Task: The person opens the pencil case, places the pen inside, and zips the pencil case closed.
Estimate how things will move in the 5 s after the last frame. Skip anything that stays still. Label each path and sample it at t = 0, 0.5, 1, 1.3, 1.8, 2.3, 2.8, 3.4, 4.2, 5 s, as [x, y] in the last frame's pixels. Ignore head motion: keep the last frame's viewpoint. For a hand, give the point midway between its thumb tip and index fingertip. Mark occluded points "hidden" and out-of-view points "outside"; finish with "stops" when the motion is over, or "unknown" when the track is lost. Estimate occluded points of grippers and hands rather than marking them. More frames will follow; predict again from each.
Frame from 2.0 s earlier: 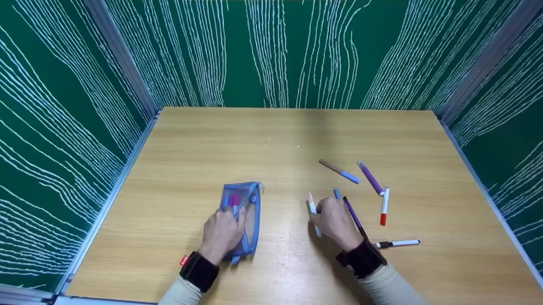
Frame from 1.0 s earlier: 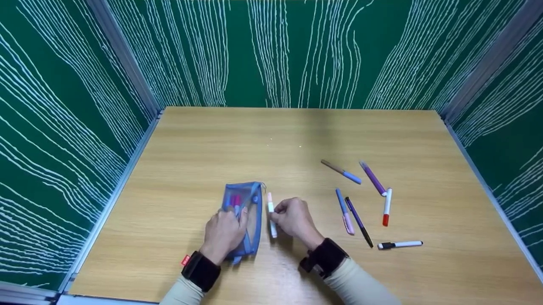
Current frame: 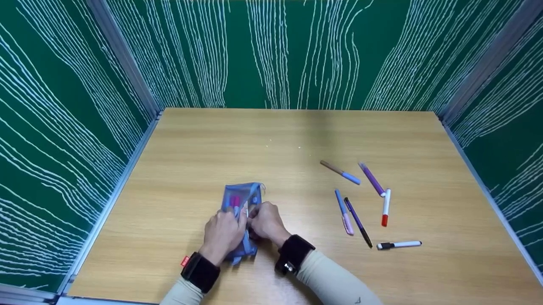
pink pen with blue cap: [344, 213] [344, 213] [344, 213] [344, 213] [344, 213] [344, 213] [346, 211] [348, 209] [345, 208] [323, 203]
right hand: [257, 218] [257, 219] [262, 218] [272, 212] [297, 207] [318, 200] [342, 200] [358, 212] [355, 213] [327, 210]

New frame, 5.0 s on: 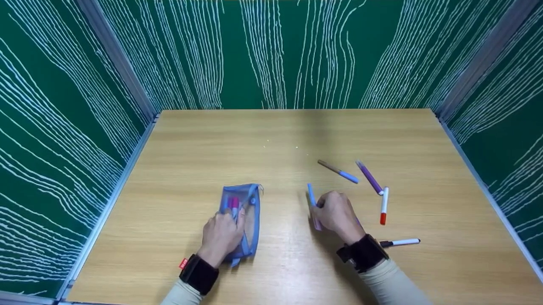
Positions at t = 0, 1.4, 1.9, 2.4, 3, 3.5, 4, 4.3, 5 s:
pink pen with blue cap: [314, 207] [266, 215] [252, 220] [247, 224] hidden hidden hidden hidden hidden
right hand: [324, 210] [277, 216] [262, 221] [259, 225] [258, 224] [269, 218] [291, 210] [308, 207] [350, 209]

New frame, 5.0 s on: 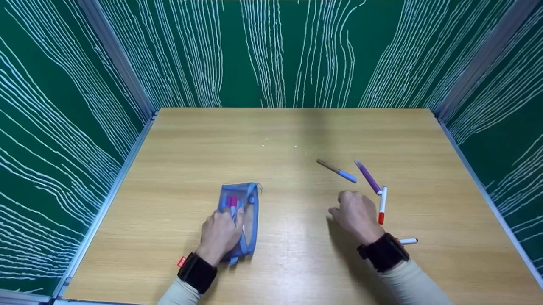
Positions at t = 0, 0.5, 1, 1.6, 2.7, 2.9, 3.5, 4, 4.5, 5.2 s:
slim black and violet pen: [367, 242] [367, 242] [349, 210] [350, 211] [298, 218] [290, 218] [265, 220] [256, 219] [247, 217] hidden
right hand: [348, 208] [360, 212] [365, 209] [366, 213] [305, 211] [296, 212] [273, 214] [264, 212] [257, 220] [259, 219]

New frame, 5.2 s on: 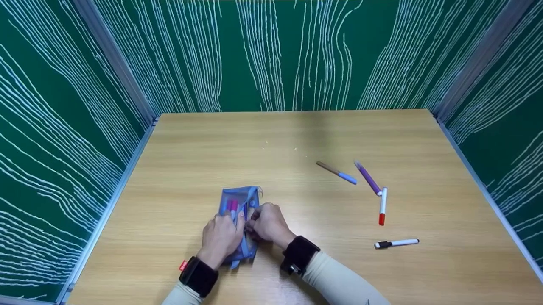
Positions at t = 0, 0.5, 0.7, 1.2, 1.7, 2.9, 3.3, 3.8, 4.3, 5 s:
brown pen with blue cap: [337, 173] [337, 173] [337, 173] [337, 173] [337, 173] [333, 172] [334, 175] [335, 177] [333, 180] [300, 198]
right hand: [260, 222] [273, 214] [281, 210] [304, 198] [332, 178] [353, 172] [356, 174] [355, 176] [344, 180] [312, 200]

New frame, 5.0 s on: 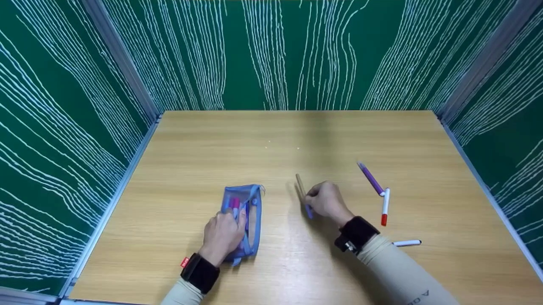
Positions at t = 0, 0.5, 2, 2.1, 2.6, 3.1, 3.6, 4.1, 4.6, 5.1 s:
brown pen with blue cap: [304, 196] [281, 211] hidden hidden hidden hidden hidden hidden hidden hidden
right hand: [314, 199] [292, 214] [256, 222] [255, 223] [257, 220] [276, 211] [297, 200] [325, 190] [356, 180] [378, 179]

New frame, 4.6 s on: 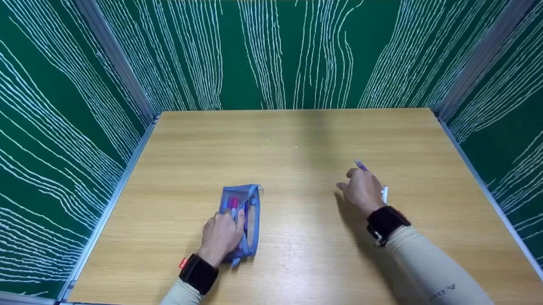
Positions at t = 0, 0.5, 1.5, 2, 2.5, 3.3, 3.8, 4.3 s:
thick purple pen: [361, 167] [361, 167] [365, 173] [362, 177] [347, 181] [304, 196] [283, 210] [264, 219]
right hand: [353, 179] [375, 177] [384, 179] [378, 181] [352, 181] [315, 202] [293, 215] [275, 224]

